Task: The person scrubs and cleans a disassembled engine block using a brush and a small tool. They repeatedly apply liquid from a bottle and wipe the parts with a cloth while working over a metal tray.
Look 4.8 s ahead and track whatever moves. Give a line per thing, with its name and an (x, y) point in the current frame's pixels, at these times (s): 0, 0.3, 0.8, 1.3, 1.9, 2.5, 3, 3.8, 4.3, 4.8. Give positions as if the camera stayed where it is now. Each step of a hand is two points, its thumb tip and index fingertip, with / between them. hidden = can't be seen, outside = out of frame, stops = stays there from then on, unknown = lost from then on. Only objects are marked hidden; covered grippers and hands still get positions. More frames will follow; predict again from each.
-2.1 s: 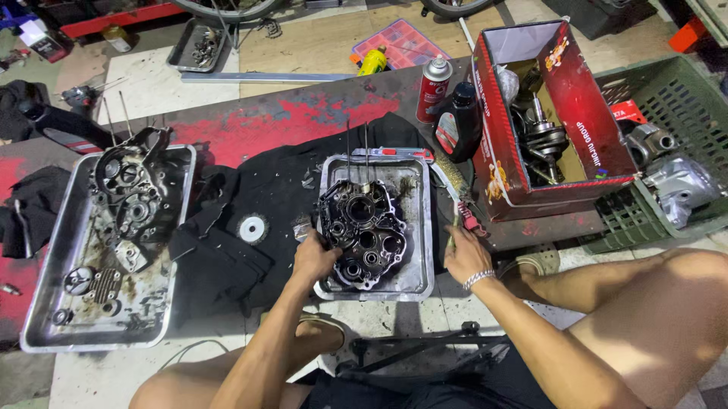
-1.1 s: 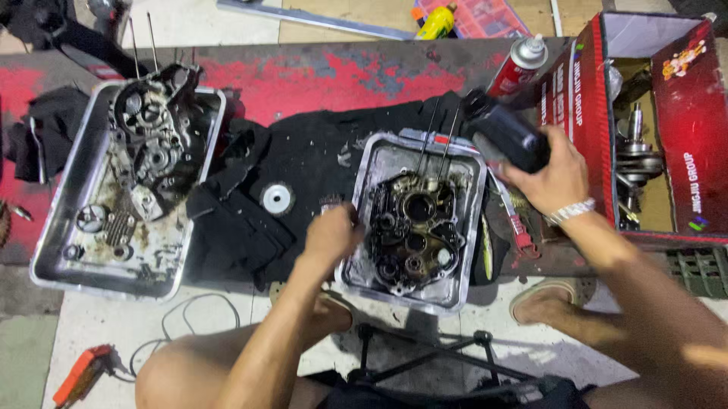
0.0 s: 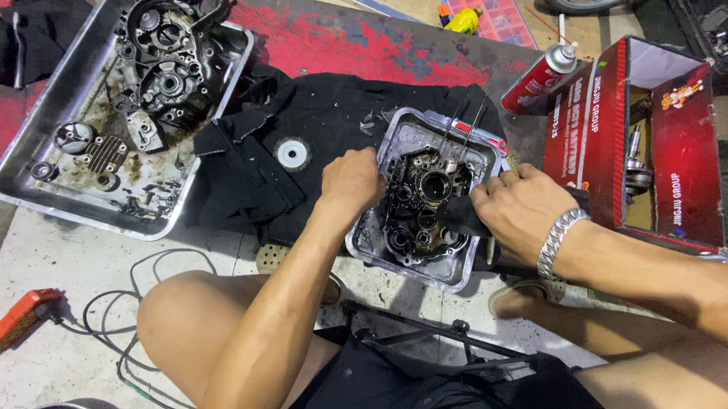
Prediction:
black plastic oil bottle: (478, 212) (466, 212) (442, 211) (447, 202) (458, 196) (444, 180) (439, 157) (428, 184) (496, 210) (505, 211)
right hand: (498, 218)/(492, 199) (485, 220)/(482, 202) (467, 220)/(460, 200) (475, 210)/(471, 194) (490, 208)/(482, 186) (473, 186)/(470, 168) (461, 172)/(464, 149) (453, 192)/(448, 172) (522, 225)/(527, 200) (533, 227)/(538, 203)

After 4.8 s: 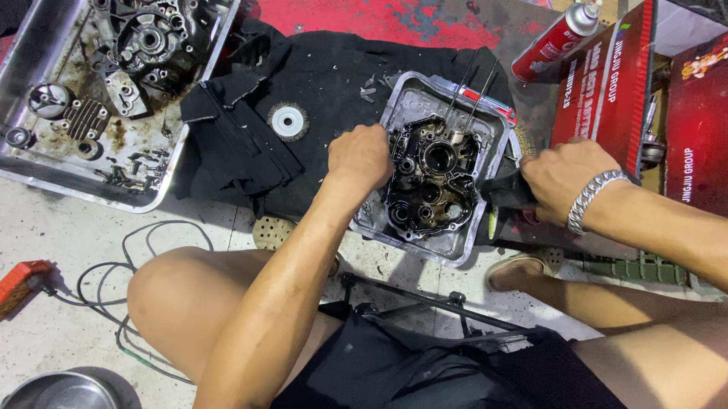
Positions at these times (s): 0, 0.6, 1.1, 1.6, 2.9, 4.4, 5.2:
black plastic oil bottle: (514, 190) (511, 219) (470, 208) (450, 216) (553, 139) (560, 95) (560, 95)
dark engine crankcase half with two studs: (432, 178) (432, 178) (431, 178) (430, 179) (415, 179) (429, 159) (451, 161)
left hand: (377, 156)/(376, 147) (379, 156)/(377, 145) (378, 155)/(377, 146) (377, 156)/(377, 148) (374, 191)/(364, 184) (405, 163)/(385, 146) (436, 176)/(417, 151)
right hand: (543, 207)/(550, 182) (540, 227)/(537, 203) (500, 216)/(497, 199) (473, 220)/(470, 204) (532, 167)/(569, 144) (437, 218)/(439, 197) (433, 253)/(434, 225)

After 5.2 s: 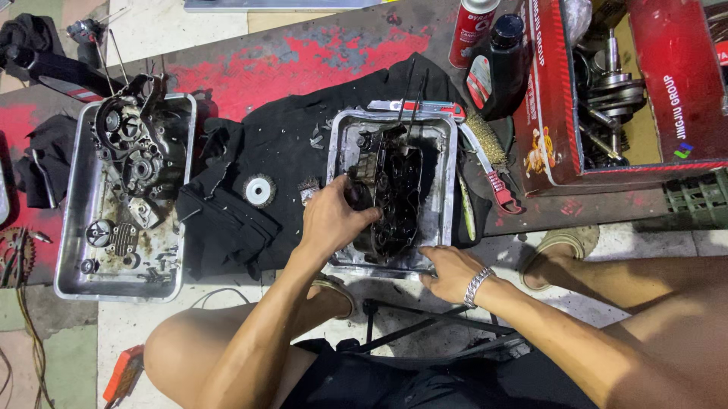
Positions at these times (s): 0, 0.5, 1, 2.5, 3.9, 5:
black plastic oil bottle: (497, 70) (497, 70) (497, 70) (497, 70) (498, 61) (420, 235)
dark engine crankcase half with two studs: (389, 193) (400, 190) (427, 186) (393, 199) (392, 198) (383, 210)
left hand: (376, 215)/(354, 196) (367, 204)/(348, 196) (397, 229)/(389, 228) (348, 220)/(351, 223) (353, 217)/(343, 211) (341, 201)/(338, 196)
right hand: (421, 278)/(424, 246) (420, 241)/(417, 252) (451, 222)/(460, 220) (425, 247)/(438, 224) (479, 89)/(545, 67) (470, 236)/(470, 203)

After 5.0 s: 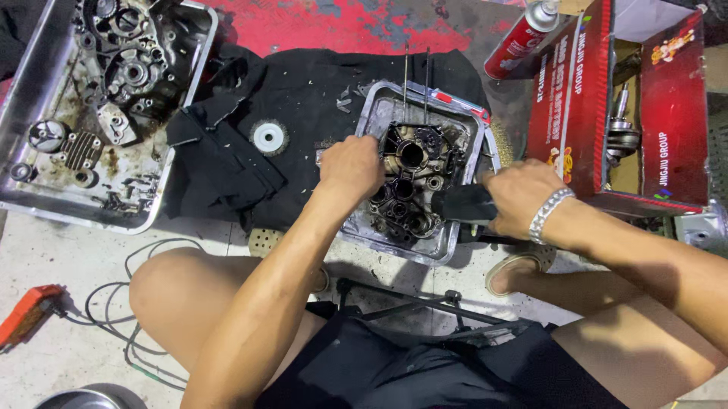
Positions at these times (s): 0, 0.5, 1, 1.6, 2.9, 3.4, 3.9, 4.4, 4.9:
black plastic oil bottle: (478, 203) (450, 216) (460, 207) (477, 189) (475, 136) (433, 168) (439, 144) (419, 204) (438, 221)
right hand: (497, 220)/(501, 191) (482, 229)/(479, 204) (494, 219)/(496, 199) (500, 210)/(508, 185) (493, 155)/(507, 130) (456, 178)/(464, 156) (458, 158)/(470, 133) (446, 212)/(449, 195) (465, 231)/(469, 210)

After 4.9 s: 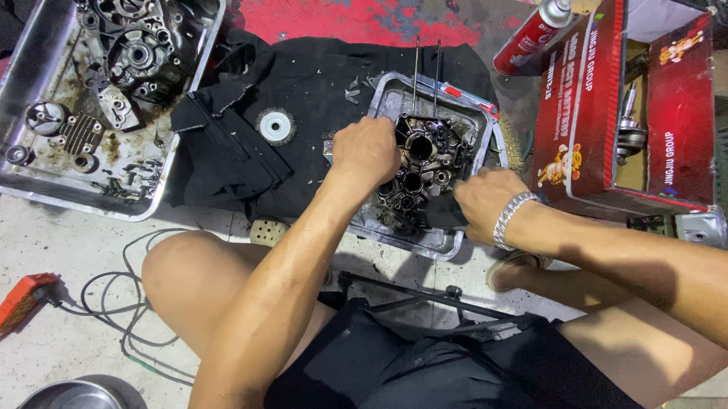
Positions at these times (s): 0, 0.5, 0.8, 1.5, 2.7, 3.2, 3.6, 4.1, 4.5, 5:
black plastic oil bottle: (453, 211) (463, 222) (480, 223) (474, 205) (333, 71) (320, 49) stops
dark engine crankcase half with two studs: (419, 174) (418, 174) (418, 174) (420, 173) (412, 155) stops
small paintbrush: (328, 147) (328, 147) (328, 147) (328, 147) (328, 147) (327, 148) (351, 114) (411, 134) (409, 127) (408, 121)
left hand: (386, 147)/(382, 141) (386, 149)/(382, 143) (386, 149)/(382, 142) (388, 149)/(383, 144) (335, 121)/(325, 103) (320, 174)/(311, 176) (319, 113)/(305, 95) (388, 147)/(375, 145) (383, 148)/(375, 146) (382, 141)/(373, 139)
right hand: (474, 225)/(478, 204) (485, 238)/(487, 217) (502, 241)/(507, 220) (489, 221)/(500, 201) (334, 104)/(352, 67) (461, 189)/(463, 176) (463, 195)/(467, 172) (447, 213)/(451, 189) (432, 223)/(434, 196) (419, 240)/(419, 196)

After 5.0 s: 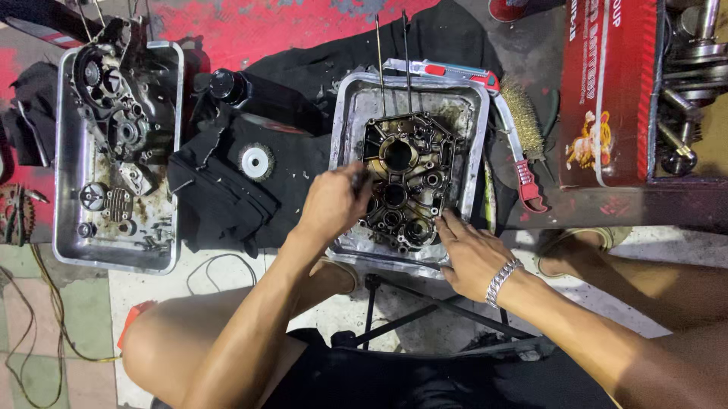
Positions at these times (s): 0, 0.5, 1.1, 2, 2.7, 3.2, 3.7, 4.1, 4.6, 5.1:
small paintbrush: (361, 180) (356, 175) (359, 177) (373, 182) (397, 178) (381, 198) (389, 190) (394, 187) (430, 187) (444, 187)
left hand: (368, 179)/(360, 176) (364, 179)/(356, 176) (375, 183)/(369, 181) (384, 191)/(385, 181) (396, 188)/(398, 176) (388, 204)/(390, 192) (398, 190)/(391, 186) (399, 186)/(394, 177) (420, 185)/(415, 174) (434, 182)/(424, 174)
right hand: (447, 273)/(443, 215) (446, 268)/(442, 215) (447, 269)/(442, 216) (445, 272)/(437, 217) (441, 266)/(436, 216) (443, 269)/(435, 214) (442, 266)/(437, 217) (440, 264)/(433, 217) (440, 267)/(434, 226) (443, 257)/(435, 230)

